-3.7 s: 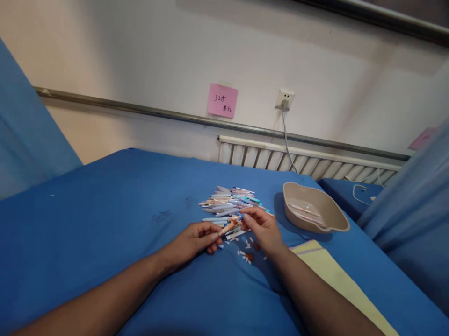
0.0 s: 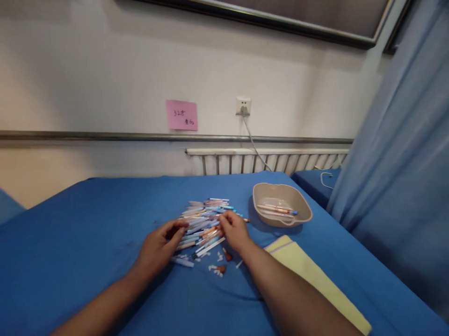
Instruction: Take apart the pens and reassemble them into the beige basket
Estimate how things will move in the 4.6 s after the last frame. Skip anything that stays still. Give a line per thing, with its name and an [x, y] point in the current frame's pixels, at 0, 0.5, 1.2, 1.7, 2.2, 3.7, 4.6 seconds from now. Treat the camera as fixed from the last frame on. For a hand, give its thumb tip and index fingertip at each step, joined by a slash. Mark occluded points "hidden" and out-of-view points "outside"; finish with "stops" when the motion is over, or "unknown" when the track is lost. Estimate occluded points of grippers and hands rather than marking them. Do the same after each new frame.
thin white pen refill: hidden hidden [208, 258] [206, 254] [211, 238] [211, 233] [199, 253]
pale pink pen barrel: hidden hidden hidden hidden hidden [182, 255] [189, 268]
left hand: [185, 231]/[187, 227] [173, 254]/[182, 253] [165, 251]/[173, 249] [177, 257]/[178, 255] [177, 259]/[175, 262] [179, 257]/[182, 258] [185, 280]/[194, 274]
right hand: [220, 217]/[217, 223] [213, 245]/[213, 247] [218, 254]/[217, 254] [216, 253]/[214, 254] [212, 233]/[217, 234] [216, 227]/[215, 231] [198, 245]/[192, 250]

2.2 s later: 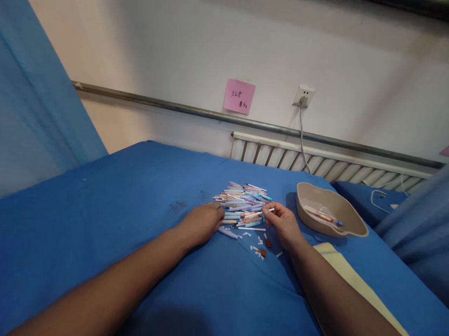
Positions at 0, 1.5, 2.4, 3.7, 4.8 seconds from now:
thin white pen refill: [259, 214] [262, 210] [252, 223] hidden hidden
pale pink pen barrel: hidden [233, 220] [244, 232] [232, 220] [230, 221]
left hand: [225, 222]/[222, 225] [232, 221]/[231, 222] [244, 242]/[246, 240] [237, 223]/[235, 221] [237, 219]/[235, 222]
right hand: [263, 210]/[264, 212] [269, 205]/[264, 209] [255, 216]/[245, 219] [260, 226]/[259, 222] [263, 215]/[261, 212]

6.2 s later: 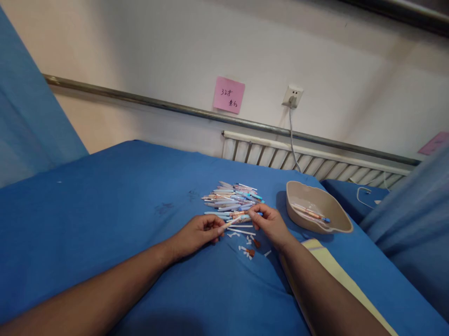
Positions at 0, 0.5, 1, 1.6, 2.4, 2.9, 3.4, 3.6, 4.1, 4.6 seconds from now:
pale pink pen barrel: [222, 229] [224, 228] [223, 228] [222, 228] [222, 224] [219, 224] [221, 223] [221, 224] [225, 232] [242, 211]
blue patterned upper pen barrel: [250, 215] [248, 219] [244, 223] [242, 224] [244, 224] [244, 222] [243, 222] [245, 219] [244, 222] [252, 202]
left hand: [228, 231]/[227, 233] [226, 232]/[227, 232] [226, 232]/[226, 232] [224, 220]/[225, 228] [223, 216]/[222, 226] [226, 228]/[222, 225] [222, 216]/[223, 222] [220, 214]/[226, 224] [227, 229]/[226, 240] [246, 215]/[245, 217]
right hand: [250, 212]/[250, 216] [243, 220]/[242, 220] [240, 226]/[235, 224] [238, 227]/[234, 225] [238, 225]/[235, 224] [239, 225]/[236, 223] [240, 226]/[238, 219] [242, 220]/[242, 218] [239, 220]/[242, 222] [256, 199]/[245, 208]

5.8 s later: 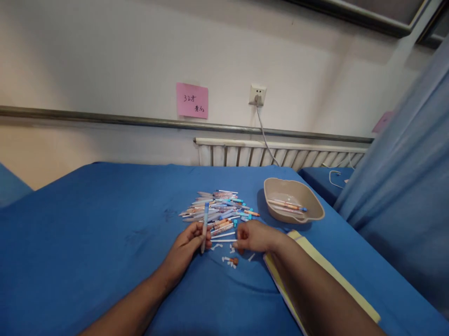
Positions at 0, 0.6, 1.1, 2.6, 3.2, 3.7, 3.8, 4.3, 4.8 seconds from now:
blue patterned upper pen barrel: [206, 214] [217, 223] [223, 227] [223, 228] [225, 232] [222, 228] [222, 228] [224, 230] [223, 225]
small white pen plunger: [234, 245] [233, 217] [235, 215] hidden hidden hidden hidden hidden hidden
left hand: [208, 234]/[210, 231] [209, 232]/[210, 240] [211, 237]/[214, 240] [213, 239]/[215, 242] [216, 244]/[220, 244] [215, 240]/[217, 239] [215, 240]/[216, 240] [217, 242]/[218, 244] [217, 237]/[220, 238]
right hand: [236, 246]/[242, 244] [233, 221]/[235, 224] [237, 217]/[236, 221] [235, 214]/[238, 221] [233, 216]/[239, 225] [238, 212]/[232, 215] [237, 212]/[234, 220] [237, 214]/[237, 228] [243, 203]/[238, 218]

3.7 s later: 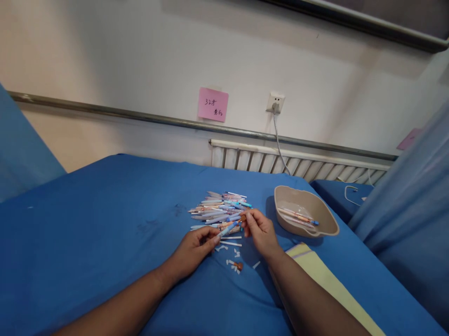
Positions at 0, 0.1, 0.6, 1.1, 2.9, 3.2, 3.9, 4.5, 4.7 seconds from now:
pale pink pen barrel: [217, 237] [217, 237] [219, 240] [219, 235] [299, 209] [293, 221] stops
blue patterned upper pen barrel: [230, 228] [230, 228] [232, 230] [232, 225] [309, 212] [308, 225] stops
brown pen top: [243, 218] [243, 219] [244, 222] [243, 217] [316, 216] [318, 228] stops
left hand: [222, 239]/[224, 239] [222, 239]/[223, 239] [225, 241]/[225, 244] [226, 236]/[227, 237] [304, 207]/[303, 206] [260, 203]/[260, 202] [199, 252]/[207, 246] [203, 253]/[203, 251] [201, 248]/[206, 244]
right hand: [248, 213]/[241, 217] [247, 214]/[243, 222] [247, 215]/[246, 230] [253, 206]/[247, 220] unknown

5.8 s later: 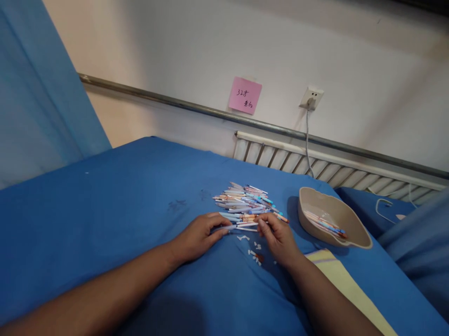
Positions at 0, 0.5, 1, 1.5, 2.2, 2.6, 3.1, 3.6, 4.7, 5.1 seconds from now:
lavender pen barrel: [224, 229] [226, 238] [226, 233] [235, 229] stops
thin white pen refill: [248, 225] [244, 237] [263, 220] [264, 213] [265, 213] [265, 215] [256, 221] [253, 227] [277, 210] [272, 210]
light blue pen barrel: hidden hidden hidden hidden [233, 216] [235, 223] [240, 227] [241, 235] [227, 243] [227, 243]
left hand: [228, 230]/[235, 229] [234, 242]/[236, 235] [232, 234]/[233, 234] [228, 220]/[231, 221] [229, 217]/[231, 217] [232, 223]/[236, 224] [236, 231]/[241, 232] [240, 238]/[240, 240] [224, 220]/[225, 222] [227, 220]/[229, 221]
right hand: [261, 222]/[255, 226] [244, 240]/[235, 232] [267, 213]/[268, 220] [275, 206]/[269, 212] [275, 208]/[268, 213] [275, 210]/[267, 214] [262, 216]/[253, 221] [260, 219]/[248, 227] [292, 202]/[280, 208] [289, 203]/[277, 209]

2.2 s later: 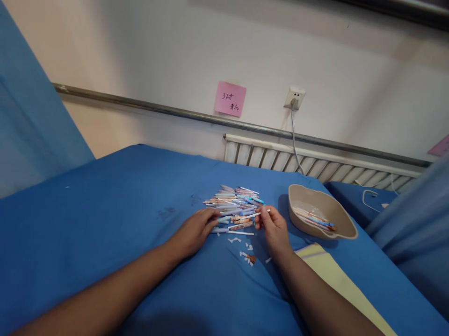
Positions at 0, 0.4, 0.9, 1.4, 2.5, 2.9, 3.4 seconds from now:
thin white pen refill: [255, 215] [254, 216] [246, 223] [243, 230] [267, 210] [262, 211] [255, 215]
light blue pen barrel: [223, 220] [225, 227] [231, 231] [231, 239] [218, 248] stops
light blue pen barrel: hidden hidden [218, 222] [218, 222] [218, 222] [222, 222] [227, 225]
left hand: [219, 222]/[222, 221] [222, 228]/[226, 229] [226, 235]/[231, 236] [230, 242]/[231, 244] [215, 225]/[216, 227] [217, 225]/[220, 226] [219, 227]/[224, 229]
right hand: [264, 209]/[258, 215] [263, 211]/[256, 216] [251, 218]/[243, 224] [249, 221]/[238, 230] [280, 201]/[270, 208] [277, 202]/[267, 209] [271, 206]/[260, 211]

